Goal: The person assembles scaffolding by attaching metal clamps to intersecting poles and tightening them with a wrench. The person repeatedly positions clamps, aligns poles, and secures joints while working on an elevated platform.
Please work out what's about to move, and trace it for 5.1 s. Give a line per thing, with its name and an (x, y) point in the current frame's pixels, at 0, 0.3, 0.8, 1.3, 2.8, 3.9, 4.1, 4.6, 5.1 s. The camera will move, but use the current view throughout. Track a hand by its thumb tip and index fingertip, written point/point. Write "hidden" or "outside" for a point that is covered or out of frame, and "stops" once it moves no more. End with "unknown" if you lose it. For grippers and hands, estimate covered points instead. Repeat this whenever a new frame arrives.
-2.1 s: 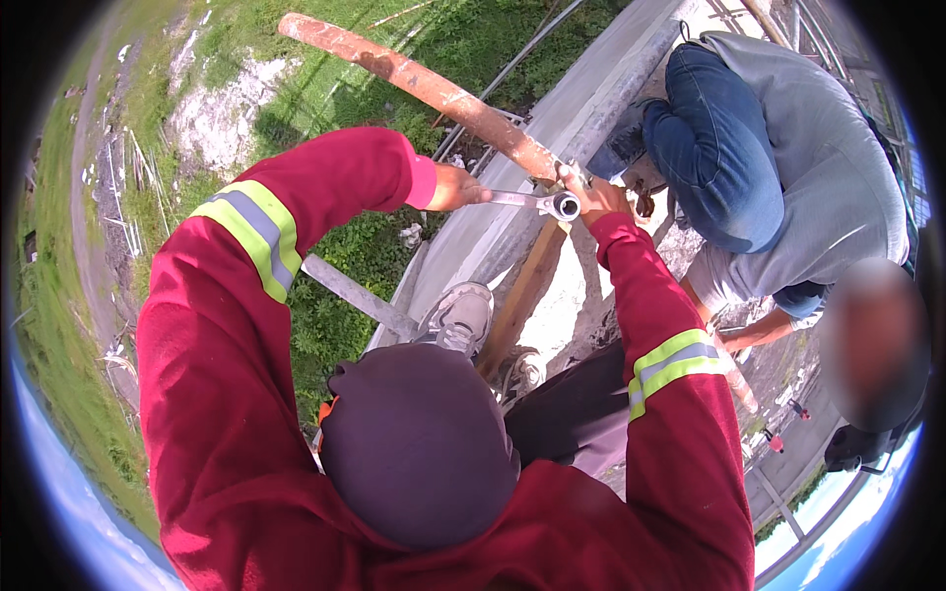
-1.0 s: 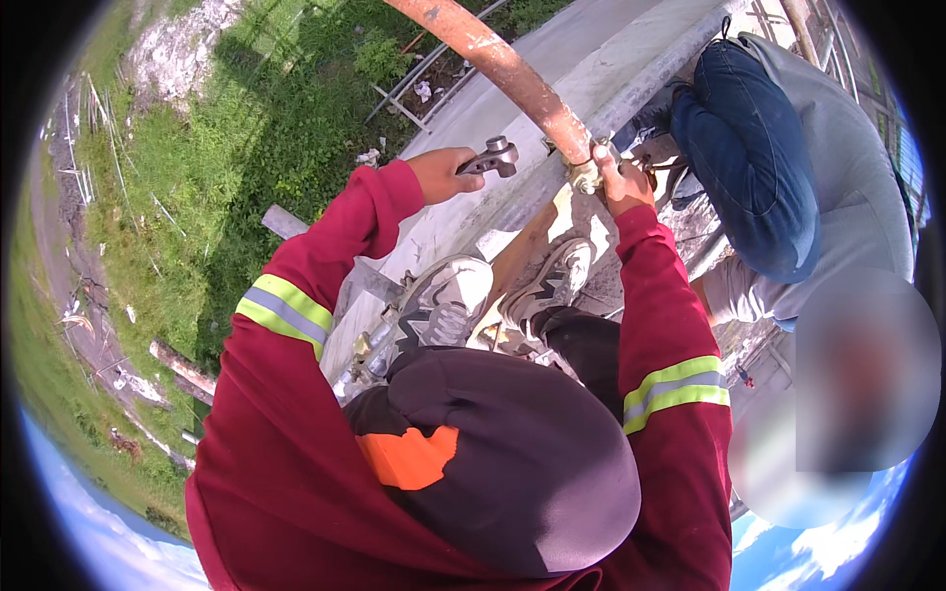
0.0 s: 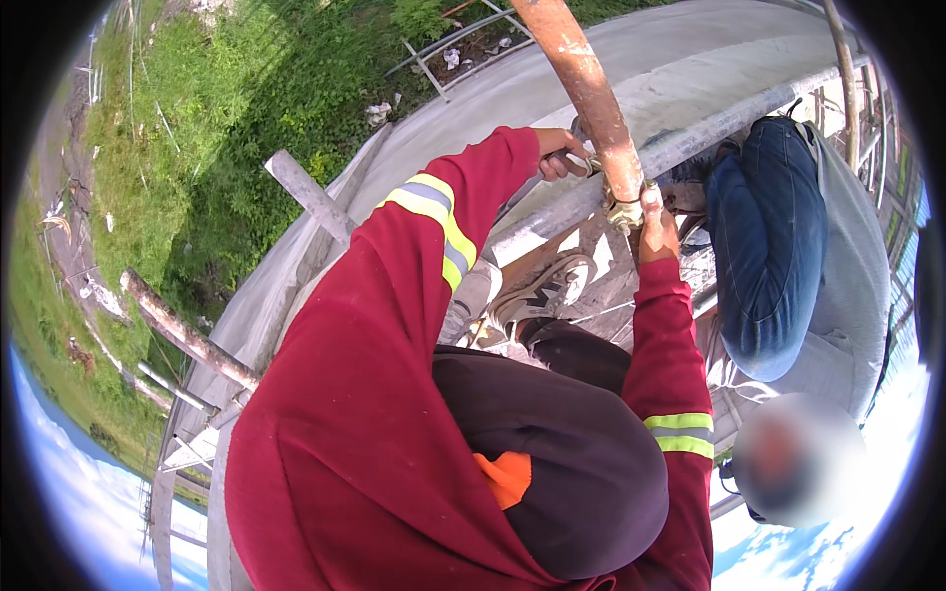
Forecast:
steel ratchet wrench with pointed handle: (544, 168) (546, 167) (544, 167) (543, 170) (531, 168) (546, 133) (556, 140) (571, 143) (555, 176)
left hand: (586, 152)/(585, 162) (591, 154)/(588, 168) (588, 152)/(590, 162) (592, 153)/(588, 164) (579, 157)/(573, 164) (553, 137)/(537, 141) (565, 146)/(548, 145) (568, 148)/(556, 137) (565, 186)/(566, 176)
right hand: (644, 197)/(641, 199) (646, 198)/(639, 204) (642, 195)/(637, 199) (643, 198)/(640, 200) (618, 191)/(629, 194) (642, 190)/(636, 202) stops

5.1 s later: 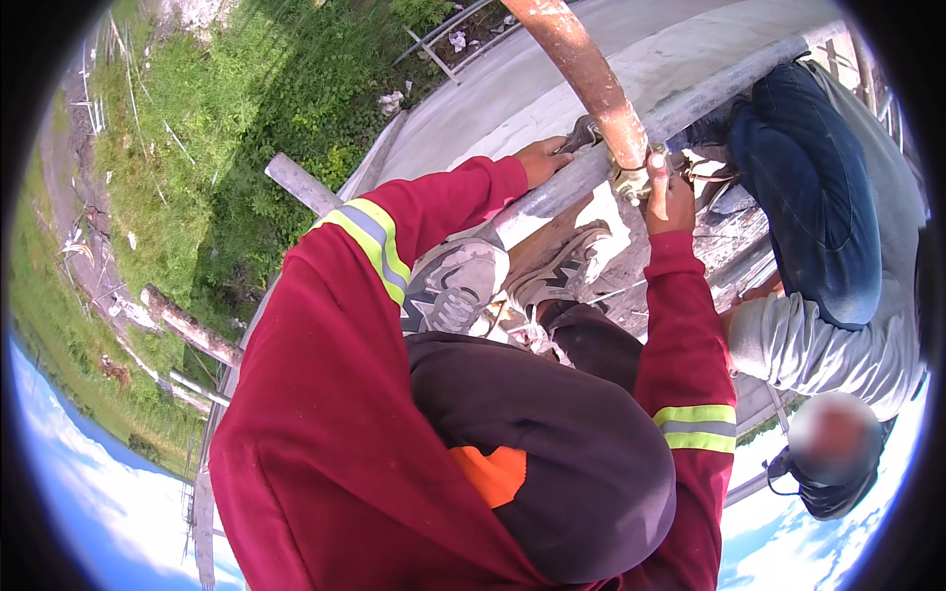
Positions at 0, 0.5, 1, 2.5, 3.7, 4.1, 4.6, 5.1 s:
steel ratchet wrench with pointed handle: (562, 148) (561, 110) (551, 138) (483, 59) (519, 21) (479, 95) (511, 151) (518, 153)
left hand: (574, 158)/(575, 147) (565, 120)/(556, 116) (549, 145)/(556, 154) (538, 103)/(537, 102) (531, 73)/(534, 60) (533, 113)/(527, 95) (538, 130)/(505, 147) (523, 130)/(502, 140)
right hand: (649, 157)/(653, 174) (683, 147)/(649, 155) (674, 134)/(662, 132) (591, 142)/(582, 137) (590, 139)/(580, 129) (584, 134)/(574, 123) (575, 125)/(562, 113) (554, 121)/(546, 110)

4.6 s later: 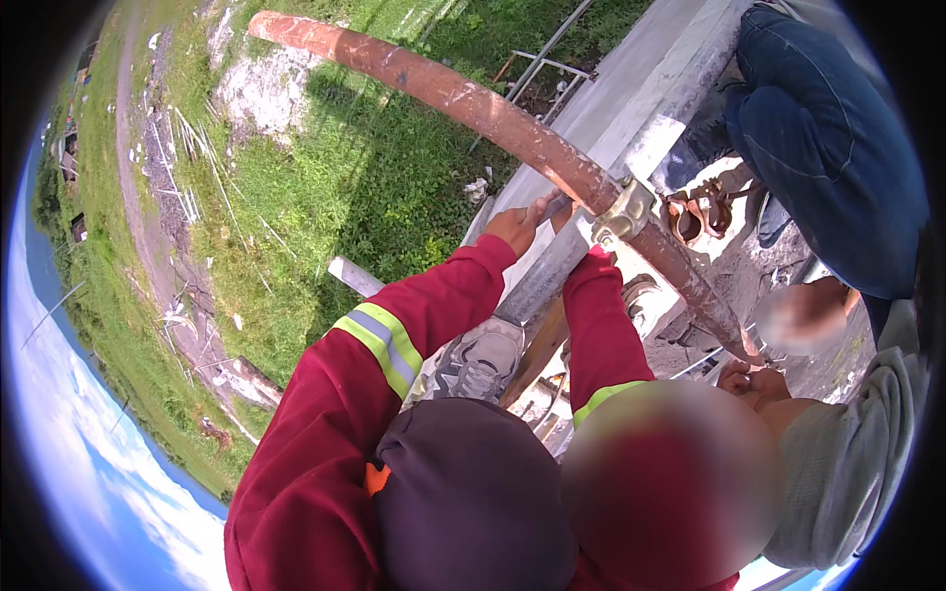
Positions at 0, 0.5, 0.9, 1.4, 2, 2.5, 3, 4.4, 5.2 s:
steel ratchet wrench with pointed handle: (529, 225) (542, 225) (497, 131) (529, 114) (537, 121) (530, 119) (493, 138) (532, 127) (522, 209)
left hand: (542, 198)/(528, 221) (537, 202)/(528, 215) (536, 136)/(529, 135) (549, 120)/(533, 120) (531, 117)/(523, 102) (534, 120)/(532, 117) (545, 123)/(527, 119) (547, 123)/(537, 112) (550, 182)/(541, 196)
right hand: (595, 182)/(582, 173) (573, 183)/(565, 175) (570, 181)/(560, 174) (590, 180)/(577, 172) (589, 182)/(578, 171) (585, 179)/(572, 169) (594, 178)/(579, 170) (606, 171)/(587, 162) (601, 168)/(583, 158)

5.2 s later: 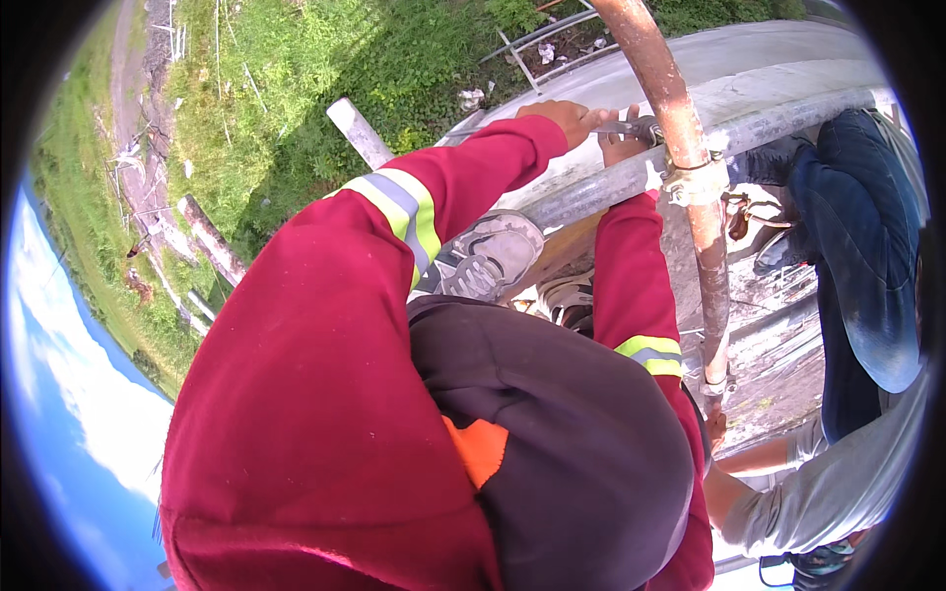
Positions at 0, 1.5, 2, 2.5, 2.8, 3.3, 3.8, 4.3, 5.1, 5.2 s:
steel ratchet wrench with pointed handle: (569, 127) (617, 65) (621, 69) (593, 53) (575, 59) (582, 45) (556, 142) (579, 59) (565, 52) (551, 53)
left hand: (615, 117)/(590, 125) (630, 50)/(622, 41) (628, 54)/(614, 48) (618, 72)/(607, 57) (613, 66)/(606, 53) (627, 66)/(604, 59) (584, 126)/(569, 146) (624, 68)/(606, 65) (624, 54)/(604, 48) (606, 79)/(590, 66)
right hand: (657, 130)/(642, 112) (651, 132)/(634, 118) (654, 133)/(638, 116) (651, 133)/(633, 115) (649, 134)/(631, 118) (646, 131)/(627, 111) (653, 133)/(633, 113) (655, 138)/(639, 116) (630, 116)/(615, 103) (631, 121)/(615, 107)

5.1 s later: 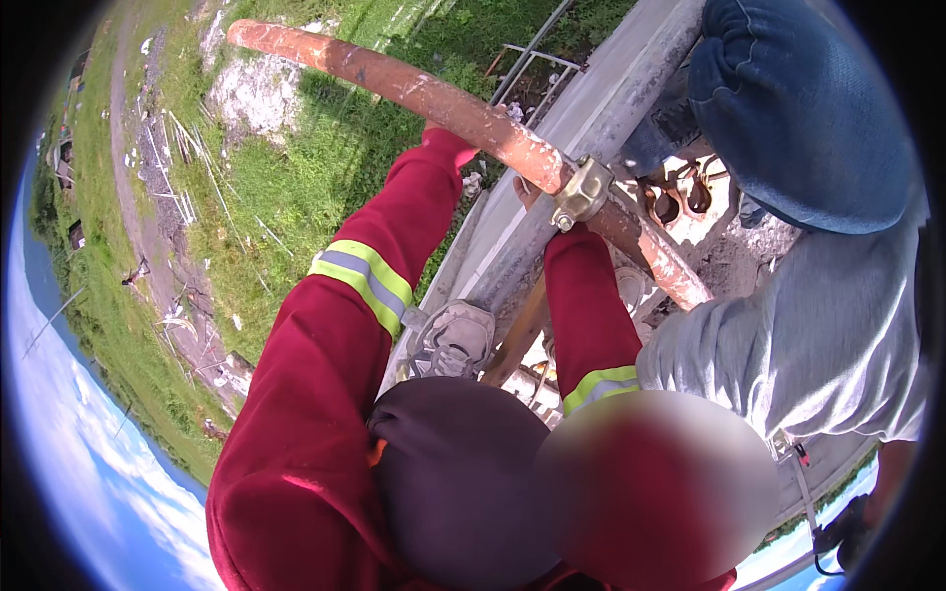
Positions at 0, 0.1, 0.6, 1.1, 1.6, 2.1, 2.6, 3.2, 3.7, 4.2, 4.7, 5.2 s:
steel ratchet wrench with pointed handle: (458, 136) (447, 144) (489, 92) (481, 200) (490, 125) (468, 179) (472, 121) (467, 111) (491, 109) (459, 133) (475, 113) (463, 126)
left hand: (503, 108)/(490, 110) (498, 140)/(487, 134) (518, 100)/(490, 110) (492, 180)/(480, 197) (506, 111)/(502, 105) (503, 163)/(490, 178) (504, 120)/(498, 105) (519, 117)/(515, 116) (512, 110)/(503, 107) (510, 118)/(499, 124) (511, 109)/(505, 95) (510, 115)/(501, 112)
right hand: (553, 154)/(537, 149) (555, 158)/(539, 152) (551, 154)/(535, 149) (559, 163)/(542, 158) (571, 162)/(553, 160) (577, 161)/(556, 154) (576, 167)/(558, 160) (573, 165)/(554, 155) (579, 160)/(564, 154) (571, 166)/(553, 158) (584, 163)/(565, 155) (581, 164)/(560, 155)

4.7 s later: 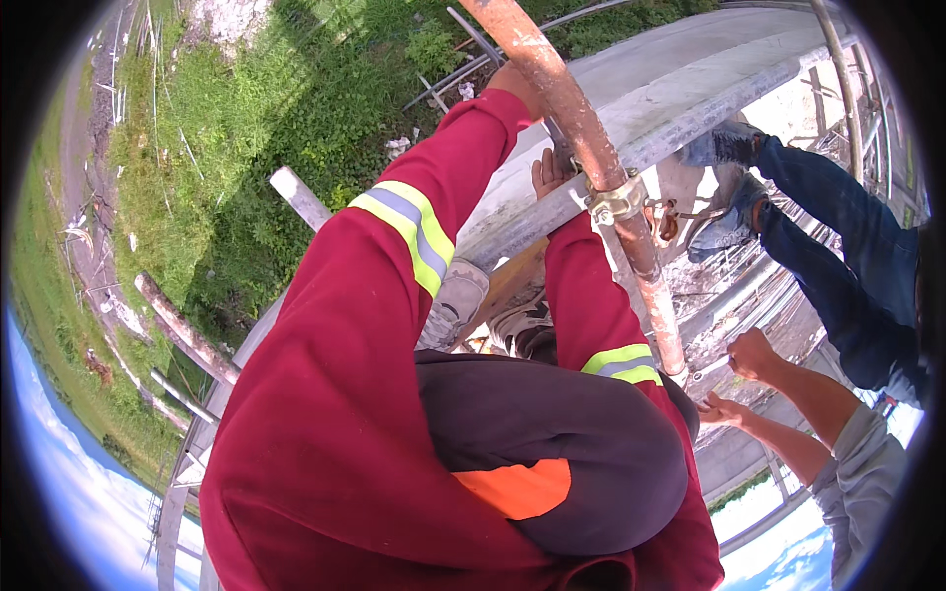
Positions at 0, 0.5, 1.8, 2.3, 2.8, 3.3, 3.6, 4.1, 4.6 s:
steel ratchet wrench with pointed handle: (517, 84) (500, 90) (492, 107) (553, 67) (470, 154) (508, 65) (479, 103) (463, 131) (441, 180)
left hand: (556, 95)/(551, 81) (553, 101)/(539, 94) (530, 119)/(514, 120) (555, 98)/(552, 91) (509, 135)/(487, 150) (547, 90)/(520, 86) (507, 104)/(506, 80) (492, 140)/(450, 136) (463, 149)/(459, 187)
right hand: (581, 165)/(566, 152) (575, 165)/(558, 150) (582, 167)/(565, 151) (575, 164)/(557, 148) (566, 163)/(548, 148) (563, 140)/(548, 123) (568, 156)/(552, 138) (586, 182)/(574, 163) (580, 190)/(567, 171)

